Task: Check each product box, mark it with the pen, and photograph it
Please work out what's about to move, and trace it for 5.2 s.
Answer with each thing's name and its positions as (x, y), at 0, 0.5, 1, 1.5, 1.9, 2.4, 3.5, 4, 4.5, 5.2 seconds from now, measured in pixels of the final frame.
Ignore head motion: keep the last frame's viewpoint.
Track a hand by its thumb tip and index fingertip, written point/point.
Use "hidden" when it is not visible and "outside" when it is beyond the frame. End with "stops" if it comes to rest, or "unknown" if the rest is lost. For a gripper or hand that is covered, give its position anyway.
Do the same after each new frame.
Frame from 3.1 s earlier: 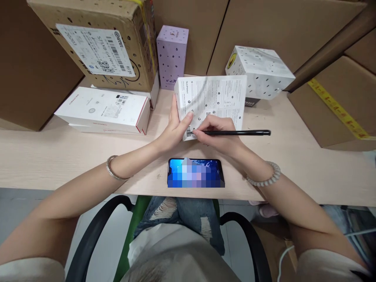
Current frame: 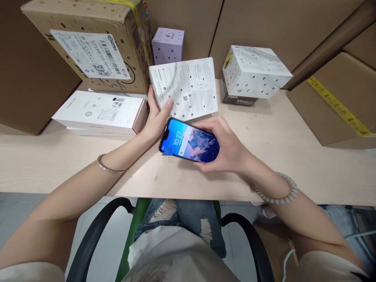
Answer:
white and green Super Meal box: (185, 89) (184, 94) (185, 91) (201, 102) (290, 3) (280, 42) stops
black smartphone: (190, 142) (186, 169) (186, 166) stops
purple patterned box: (168, 46) (168, 46) (168, 46) (168, 46) (168, 46) (168, 46) (168, 53) (175, 55) (206, 81) (220, 96)
left hand: (170, 102)/(153, 83) (163, 99)/(156, 86) (159, 97)/(159, 89) (165, 113)/(163, 84) (151, 97)/(157, 83) (160, 100)/(167, 95) (172, 108)/(177, 110) (172, 107)/(175, 109) (178, 110)/(183, 101) (188, 126)/(185, 104)
right hand: (194, 163)/(193, 129) (197, 181)/(185, 158) (189, 181)/(184, 157) (230, 112)/(223, 96) (275, 72)/outside (263, 82)/(291, 35) (165, 73)/(172, 41) (173, 65)/(194, 44) (228, 90)/(233, 68) (237, 108)/(243, 71)

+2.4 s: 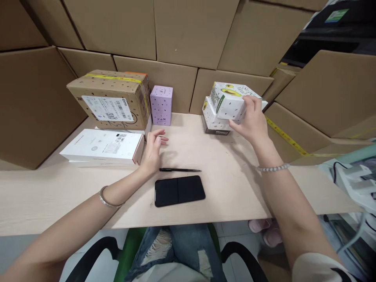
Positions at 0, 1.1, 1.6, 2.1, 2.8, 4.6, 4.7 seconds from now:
purple patterned box: (162, 105) (163, 104) (167, 104) (187, 130) (199, 140) (192, 139) (194, 140)
left hand: (158, 137)/(163, 131) (167, 141)/(170, 142) (166, 140)/(169, 141) (172, 145)/(175, 135) (179, 156)/(177, 137) (165, 143)/(164, 128) (177, 159)/(167, 128)
right hand: (231, 121)/(240, 97) (161, 114)/(165, 94) (166, 108)/(181, 96) (206, 130)/(209, 114) (213, 143)/(214, 117) (205, 140)/(206, 134) (207, 138)/(207, 136)

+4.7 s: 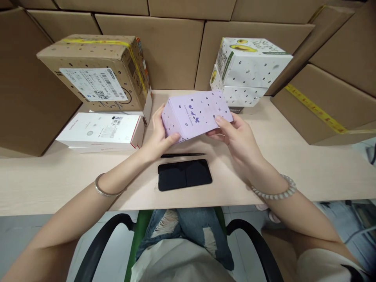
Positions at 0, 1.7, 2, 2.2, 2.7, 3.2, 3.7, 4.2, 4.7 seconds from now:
black pen: (183, 155) (224, 153) (222, 151) (221, 147) (190, 169) (184, 155) stops
black smartphone: (185, 175) (185, 175) (185, 175) (185, 175) (185, 175) (185, 175) (184, 175) (187, 155) (208, 117)
purple patterned box: (196, 115) hidden hidden hidden (187, 124) (187, 125) (186, 125) (184, 120) (176, 122)
right hand: (214, 114)/(214, 113) (198, 141)/(203, 139) (196, 139)/(198, 142) (199, 136)/(199, 139) (201, 150)/(195, 153) (200, 154)/(199, 157) (189, 190)/(183, 163) (194, 164)/(187, 143) (200, 146)/(221, 108)

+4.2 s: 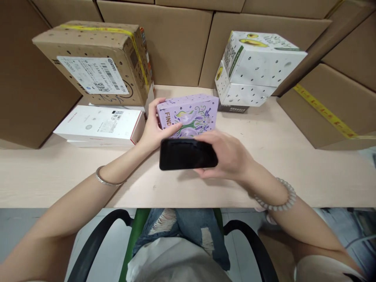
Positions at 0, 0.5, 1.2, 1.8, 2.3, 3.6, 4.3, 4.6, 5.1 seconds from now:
black smartphone: (189, 154) (214, 115) (209, 120) (209, 121) (185, 163) (188, 174) stops
purple patterned box: (187, 118) (179, 119) (175, 119) (174, 119) (178, 108) (197, 95) (203, 85) (198, 84) (198, 84)
right hand: (195, 164)/(189, 141) (203, 145)/(227, 106) (200, 146)/(221, 108) (201, 147)/(222, 110) (193, 176)/(185, 149) (204, 108)/(195, 95) (211, 89)/(203, 84) (184, 115)/(182, 113) (120, 123)/(137, 141)

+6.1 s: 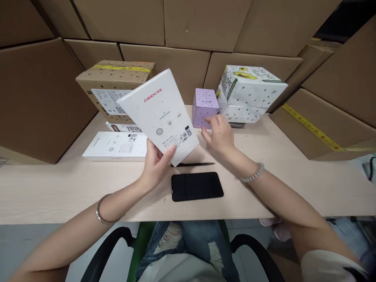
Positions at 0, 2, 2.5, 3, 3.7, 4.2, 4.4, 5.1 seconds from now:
black pen: (194, 164) (194, 164) (194, 164) (194, 164) (200, 164) (206, 150) (210, 147) (255, 148)
white power bank box: (159, 118) (214, 150) (210, 150) (203, 151) (187, 130) (182, 135) (183, 136) (181, 131)
left hand: (175, 145)/(166, 131) (182, 157)/(189, 146) (179, 154)/(189, 145) (176, 149)/(185, 140) (179, 147)/(177, 140) (174, 142)/(173, 137) (175, 142)/(173, 136) (176, 144)/(168, 134)

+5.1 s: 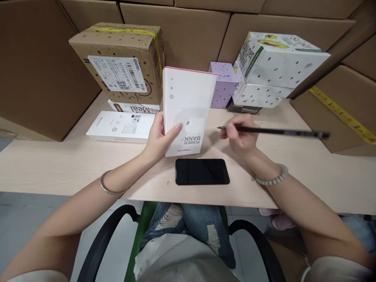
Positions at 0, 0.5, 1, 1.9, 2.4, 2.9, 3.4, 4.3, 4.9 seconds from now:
black pen: (273, 132) (238, 157) (230, 167) (189, 150) stops
black smartphone: (202, 172) (202, 172) (202, 172) (199, 172) (196, 158) (219, 131) (218, 130) (195, 167) (195, 167)
white power bank box: (187, 111) (199, 113) (191, 101) (180, 97) (178, 97) (179, 97) (180, 97) (176, 95) (188, 91)
left hand: (181, 125)/(173, 115) (191, 140)/(183, 121) (183, 131)/(173, 113) (179, 122)/(168, 112) (179, 122)/(168, 112) (180, 122)/(172, 113) (182, 123)/(172, 111) (180, 128)/(167, 118) (189, 124)/(178, 112)
right hand: (223, 124)/(224, 128) (208, 134)/(207, 138) (214, 139)/(211, 145) (202, 181)/(199, 160) (203, 167)/(194, 148) (206, 154)/(231, 121) (208, 151)/(229, 120) (202, 179)/(194, 158) (200, 180)/(193, 157)

